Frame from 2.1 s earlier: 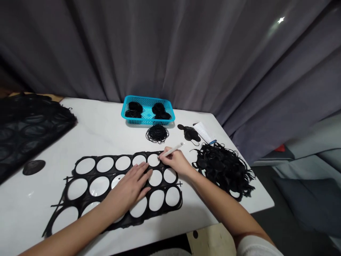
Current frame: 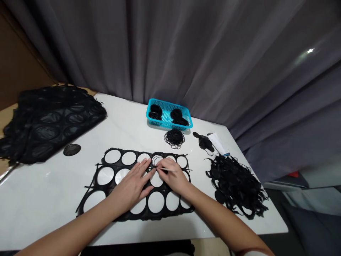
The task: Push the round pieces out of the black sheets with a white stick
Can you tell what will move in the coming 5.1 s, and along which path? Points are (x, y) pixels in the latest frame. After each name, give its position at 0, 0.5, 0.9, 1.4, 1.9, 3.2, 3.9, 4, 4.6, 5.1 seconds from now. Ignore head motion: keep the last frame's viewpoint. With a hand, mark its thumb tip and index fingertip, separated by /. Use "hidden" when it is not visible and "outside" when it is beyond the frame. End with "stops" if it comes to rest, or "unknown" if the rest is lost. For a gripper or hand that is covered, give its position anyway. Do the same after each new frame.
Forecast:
white stick: (166, 169) (193, 137) (157, 159) (153, 169) (172, 131) (157, 128) (124, 158) (123, 160) (138, 125) (120, 176)
small bunch of thin black rings: (157, 161) (184, 143) (143, 160) (143, 161) (162, 137) (151, 133) (108, 161) (107, 162) (134, 130) (101, 181)
left hand: (152, 184)/(157, 169) (151, 185)/(156, 170) (139, 185)/(142, 170) (139, 185)/(142, 170) (136, 186)/(139, 170) (122, 186)/(125, 172) (113, 188)/(112, 171) (113, 188)/(111, 171) (110, 187)/(111, 172) (101, 211)/(105, 194)
right hand: (158, 169)/(157, 172) (184, 137)/(183, 139) (145, 164)/(145, 166) (143, 170)/(143, 173) (164, 132)/(164, 135) (152, 129)/(149, 131) (111, 166)/(111, 169) (111, 167)/(111, 170) (138, 126)/(136, 129) (107, 187)/(107, 191)

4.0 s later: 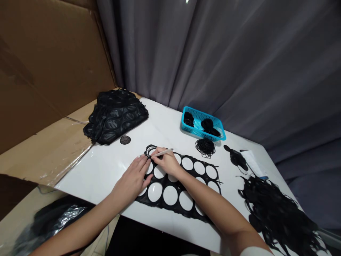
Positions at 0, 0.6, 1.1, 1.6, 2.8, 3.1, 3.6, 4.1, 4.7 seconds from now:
white stick: (163, 153) (177, 125) (161, 166) (158, 172) (190, 146) (185, 150) (174, 169) (173, 170) (174, 157)
small bunch of thin black rings: (151, 151) (172, 130) (147, 166) (146, 168) (174, 147) (176, 149) (163, 165) (163, 165) (167, 153)
left hand: (153, 174)/(152, 160) (151, 173)/(152, 161) (145, 190)/(147, 177) (144, 191)/(146, 179) (142, 156)/(148, 156) (141, 158)/(150, 158) (150, 195)/(155, 184) (154, 191)/(156, 182) (152, 191)/(156, 180)
right hand: (153, 156)/(153, 159) (176, 127)/(174, 129) (150, 172)/(151, 175) (148, 176)/(149, 179) (175, 145)/(179, 145) (178, 148)/(183, 148) (161, 175)/(165, 177) (160, 176)/(163, 178) (171, 156)/(171, 161)

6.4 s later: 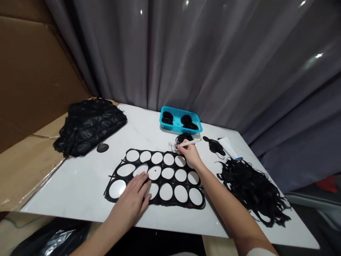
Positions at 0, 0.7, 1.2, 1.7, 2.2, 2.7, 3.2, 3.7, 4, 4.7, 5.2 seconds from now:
white stick: (189, 142) (179, 173) (180, 176) (181, 165) (202, 155) (194, 174) (214, 150) (218, 160) (211, 169) (206, 181) (225, 151)
small bunch of thin black rings: (174, 147) (168, 171) (168, 171) (174, 158) (190, 157) (185, 167) (206, 150) (208, 158) (200, 170) (196, 172) (213, 152)
left hand: (150, 192)/(154, 180) (160, 191)/(167, 180) (159, 191)/(167, 181) (159, 191)/(166, 181) (173, 188)/(180, 177) (171, 190)/(181, 180) (171, 189)/(179, 181) (187, 194)/(193, 186) (187, 196)/(194, 189) (186, 197)/(195, 189) (186, 201)/(198, 192)
right hand: (178, 144)/(182, 147) (170, 177)/(174, 180) (169, 177)/(173, 181) (180, 163)/(176, 164) (189, 159)/(194, 161) (183, 177)/(185, 180) (206, 151)/(207, 155) (206, 160)/(211, 164) (198, 171)/(203, 174) (195, 181)/(198, 185) (216, 151)/(221, 154)

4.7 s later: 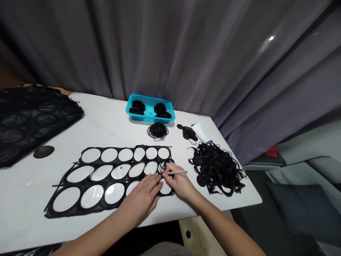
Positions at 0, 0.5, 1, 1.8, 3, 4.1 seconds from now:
white stick: (175, 173) (193, 141) (181, 162) (182, 193) (197, 164) (165, 196)
small bunch of thin black rings: (165, 166) (183, 143) (164, 168) (179, 184) (181, 169) (163, 188)
left hand: (155, 194)/(165, 184) (154, 198)/(166, 186) (161, 160)/(167, 150) (161, 217)/(168, 204) (158, 227)/(170, 218) (143, 224)/(153, 211)
right hand: (164, 176)/(167, 179) (185, 141)/(190, 144) (173, 165)/(174, 162) (168, 194)/(169, 198) (180, 165)/(185, 168) (153, 199)/(155, 205)

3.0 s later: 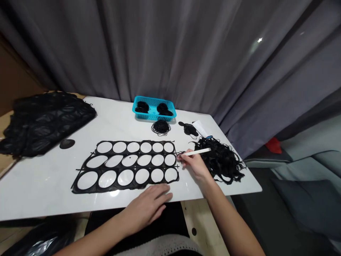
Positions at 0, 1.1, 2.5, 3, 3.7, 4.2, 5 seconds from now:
white stick: (196, 152) (168, 179) (177, 154) (158, 169) (149, 196) (165, 149) (138, 187)
small bunch of thin black rings: (181, 157) (166, 173) (159, 161) (155, 164) (150, 174) (153, 157) (135, 175)
left hand: (162, 204)/(172, 197) (150, 202)/(157, 193) (153, 163)/(156, 155) (135, 195)/(141, 188) (134, 203)/(141, 191) (127, 210)/(139, 197) (117, 210)/(125, 196)
right hand: (181, 154)/(186, 157) (157, 182)/(159, 186) (165, 158)/(167, 159) (147, 176)/(152, 177) (145, 189)/(142, 192) (152, 154)/(158, 156) (127, 194)/(127, 199)

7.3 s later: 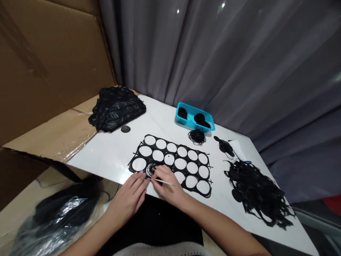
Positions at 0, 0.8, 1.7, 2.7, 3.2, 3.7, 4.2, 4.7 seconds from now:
white stick: (163, 181) (171, 143) (151, 166) (151, 169) (145, 184) (188, 140) (208, 138) (216, 137)
black sheet with round holes: (171, 164) (170, 163) (171, 165) (171, 165) (171, 165) (169, 163) (177, 158) (184, 157)
small bunch of thin black rings: (152, 169) (158, 151) (144, 161) (143, 161) (141, 163) (175, 141) (190, 143) (196, 145)
left hand: (143, 189)/(152, 180) (138, 188)/(143, 177) (133, 186)/(138, 175) (133, 186)/(139, 175) (132, 185)/(139, 175) (135, 177)/(135, 178) (177, 150)/(181, 134) (193, 146)/(201, 133)
right hand: (152, 181)/(153, 185) (157, 147)/(163, 148) (140, 172)/(143, 175) (140, 173)/(141, 176) (140, 180)/(138, 178) (178, 137)/(181, 143) (192, 143)/(197, 145) (202, 144)/(204, 146)

